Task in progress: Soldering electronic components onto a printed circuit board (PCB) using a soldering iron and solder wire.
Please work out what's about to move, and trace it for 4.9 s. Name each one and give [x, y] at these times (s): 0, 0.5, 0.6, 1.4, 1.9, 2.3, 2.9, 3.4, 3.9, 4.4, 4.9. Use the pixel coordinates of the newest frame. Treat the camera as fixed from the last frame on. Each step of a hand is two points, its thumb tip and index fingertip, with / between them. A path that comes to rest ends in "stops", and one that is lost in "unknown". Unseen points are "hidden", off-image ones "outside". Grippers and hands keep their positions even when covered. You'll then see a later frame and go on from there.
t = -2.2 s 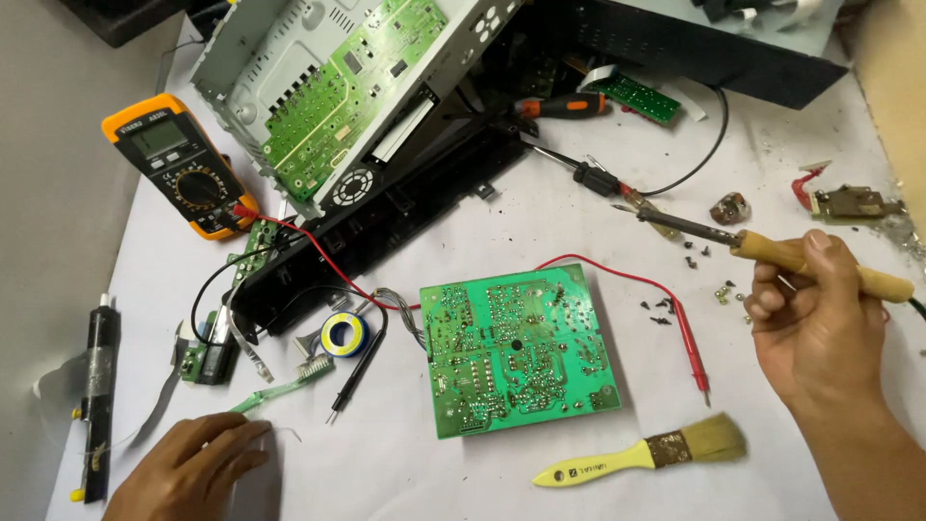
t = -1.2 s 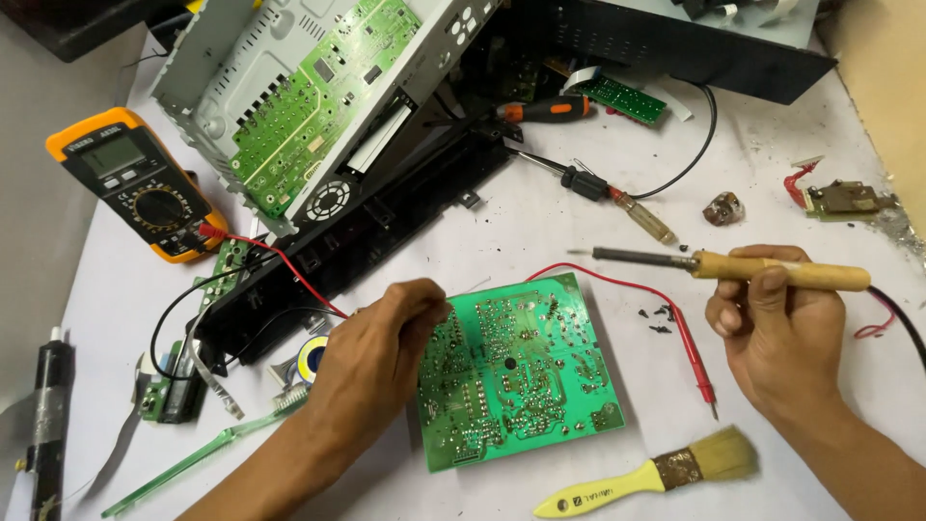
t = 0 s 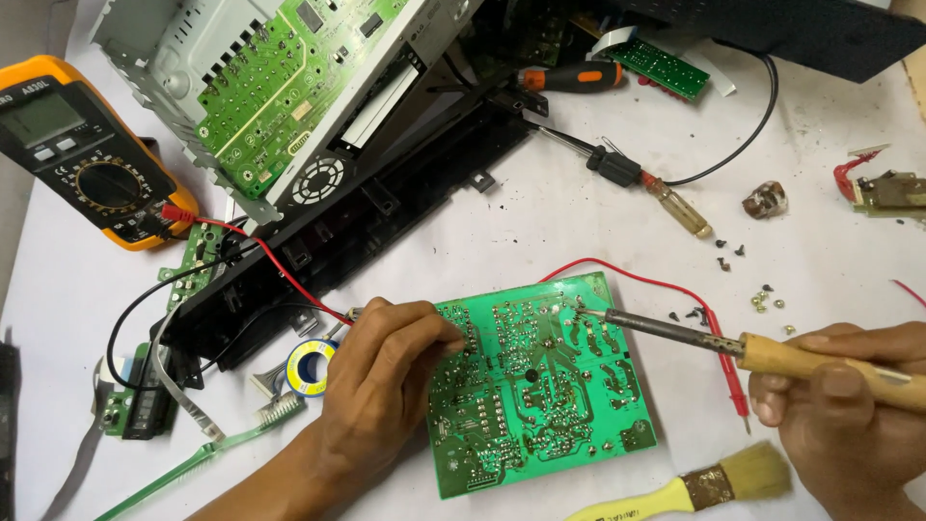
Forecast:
wooden-handled soldering iron: [762, 355] [757, 360] [753, 362] [744, 374] [746, 373] [730, 357] [721, 355] [719, 351] [713, 355] stops
left hand: [452, 338]/[450, 325] [445, 320]/[442, 316] [444, 320]/[437, 319] [468, 341]/[453, 335] [461, 330]/[452, 328] [455, 320]/[446, 321] stops
right hand: [830, 350]/[808, 357] [822, 353]/[806, 363] [819, 368]/[801, 363] [808, 384]/[790, 371] [809, 385]/[795, 370] [783, 372]/[776, 351] [771, 363]/[763, 351] [767, 364]/[761, 347] [758, 365]/[754, 349] stops

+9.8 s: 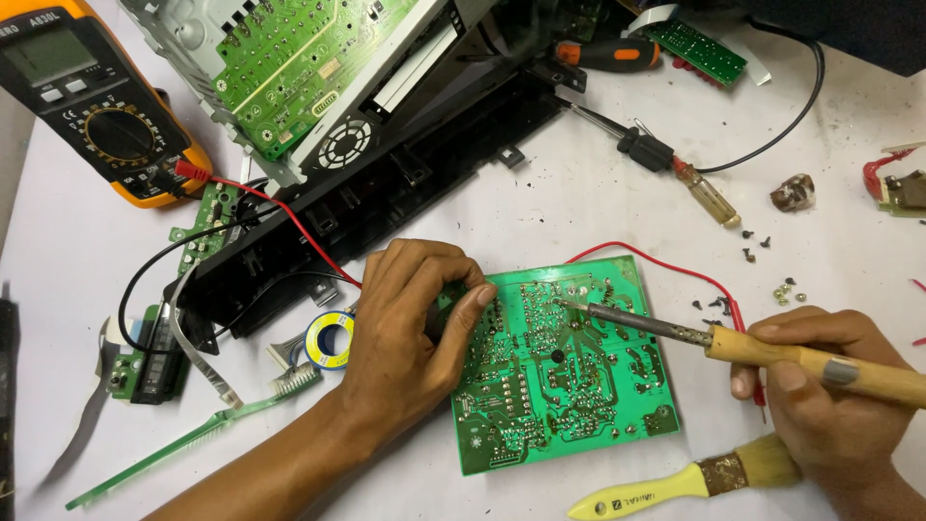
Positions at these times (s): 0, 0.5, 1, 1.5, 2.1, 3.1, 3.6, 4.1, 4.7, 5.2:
wooden-handled soldering iron: [734, 346] [754, 336] [794, 294] [810, 313] [815, 319] [813, 313] [817, 306] [817, 297] [802, 311] [796, 311]
square green circuit board: [560, 362] [560, 362] [569, 368] [572, 371] [570, 379] [562, 366] [585, 364] [596, 360] stops
short piece of solder wire: hidden hidden hidden hidden hidden [441, 373] [467, 392] hidden hidden [448, 343]
left hand: [487, 287]/[477, 285] [484, 285]/[474, 286] [491, 294]/[477, 291] [501, 349]/[484, 344] [414, 421]/[407, 421] [422, 390]/[429, 372] [445, 403]/[436, 402] [428, 368]/[416, 366] [430, 371]/[430, 357] [426, 366]/[424, 344]
right hand: [779, 357]/[773, 338] [808, 347]/[797, 333] [872, 279]/[827, 288] [871, 287]/[851, 318] [895, 292]/[859, 323] [892, 293]/[858, 310] [887, 293]/[860, 304] [900, 294]/[866, 293] [886, 310]/[850, 304] [879, 312]/[845, 308]

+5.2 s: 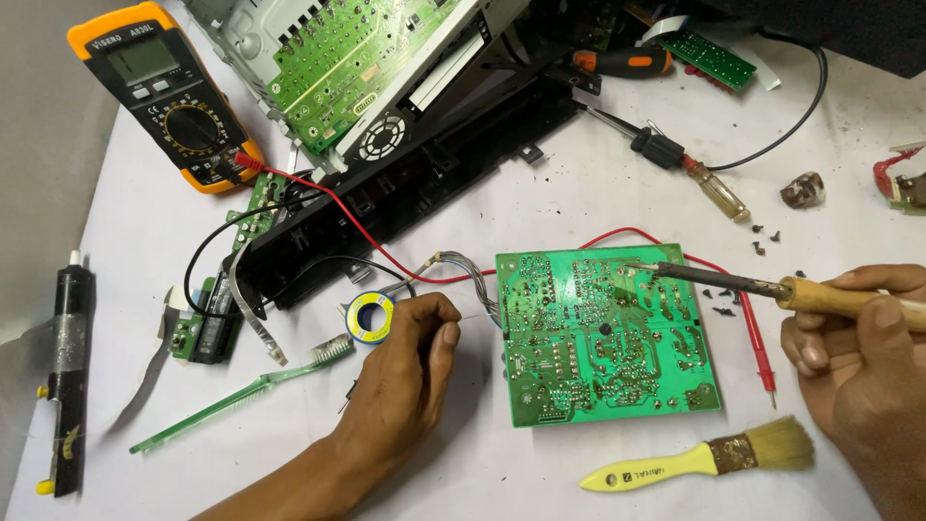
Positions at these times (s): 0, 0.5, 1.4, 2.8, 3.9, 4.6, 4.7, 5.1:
wooden-handled soldering iron: [800, 294] [798, 292] [781, 295] [773, 287] [753, 315] [734, 336] [727, 346] [707, 362]
left hand: [449, 336]/[448, 318] [449, 332]/[448, 311] [452, 330]/[450, 326] [454, 332]/[450, 328] [462, 342]/[459, 341] [455, 341]/[447, 340] stops
right hand: [878, 292]/[848, 290] [882, 296]/[842, 285] [870, 302]/[833, 297] [881, 304]/[844, 289] [864, 311]/[822, 312] [843, 343]/[811, 332] [836, 367]/[807, 342] [791, 383]/[772, 355]

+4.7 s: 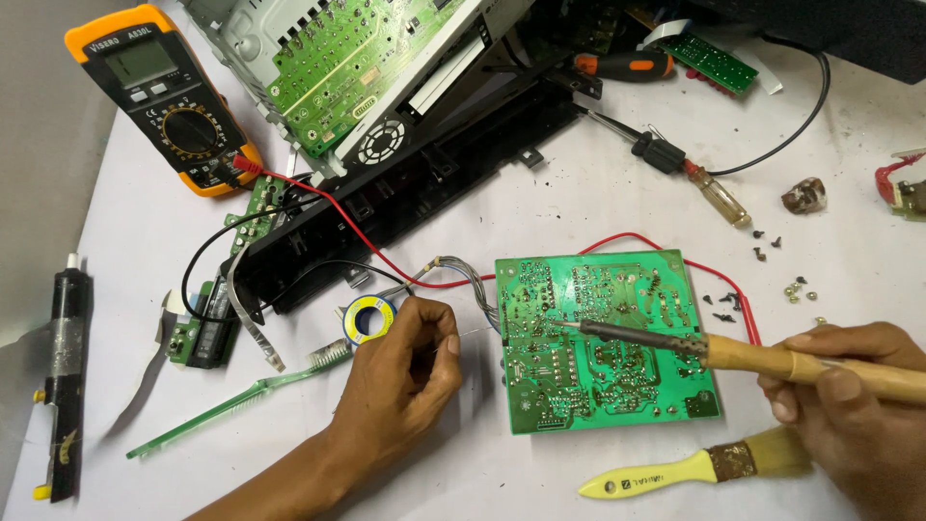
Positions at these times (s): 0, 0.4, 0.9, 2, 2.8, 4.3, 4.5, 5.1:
wooden-handled soldering iron: [728, 353] [707, 369] [700, 372] [699, 373] [699, 376] [695, 401] [705, 397] [693, 396]
right hand: [837, 377]/[809, 350] [792, 392]/[773, 363] [780, 398]/[759, 359] [781, 396]/[755, 363] [779, 405]/[763, 364] [766, 444]/[755, 405] [787, 446]/[761, 402] [769, 439]/[751, 396]

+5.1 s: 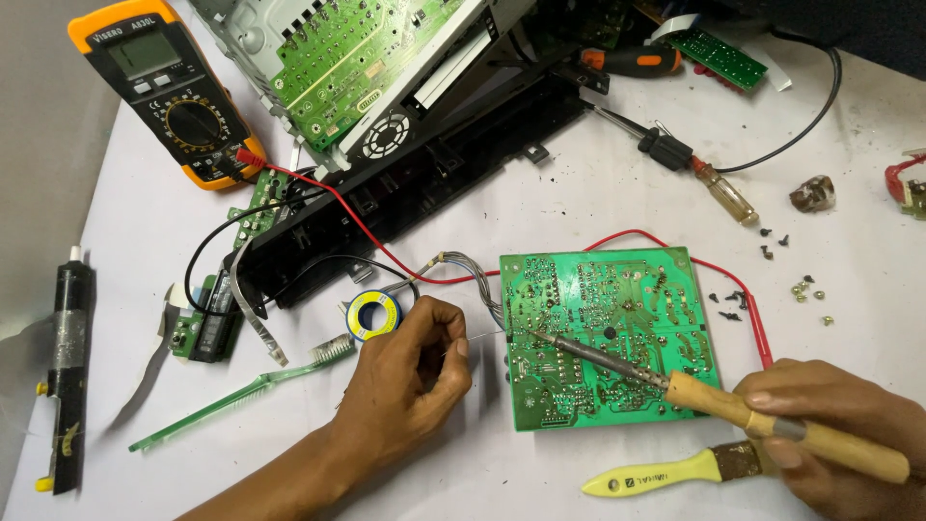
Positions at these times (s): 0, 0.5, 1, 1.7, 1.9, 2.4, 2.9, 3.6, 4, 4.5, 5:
wooden-handled soldering iron: [699, 395] [699, 395] [698, 396] [703, 397] [703, 397] [699, 396] [710, 386] [793, 298] [770, 308] [717, 354] [699, 372]
right hand: [776, 439]/[758, 396] [774, 439]/[759, 399] [775, 440]/[760, 399] [782, 444]/[765, 401] [789, 443]/[767, 401] [776, 441]/[760, 397] [789, 435]/[772, 387] [909, 342]/[863, 308] [881, 348]/[835, 313] [811, 389]/[774, 351] [783, 407]/[754, 364]

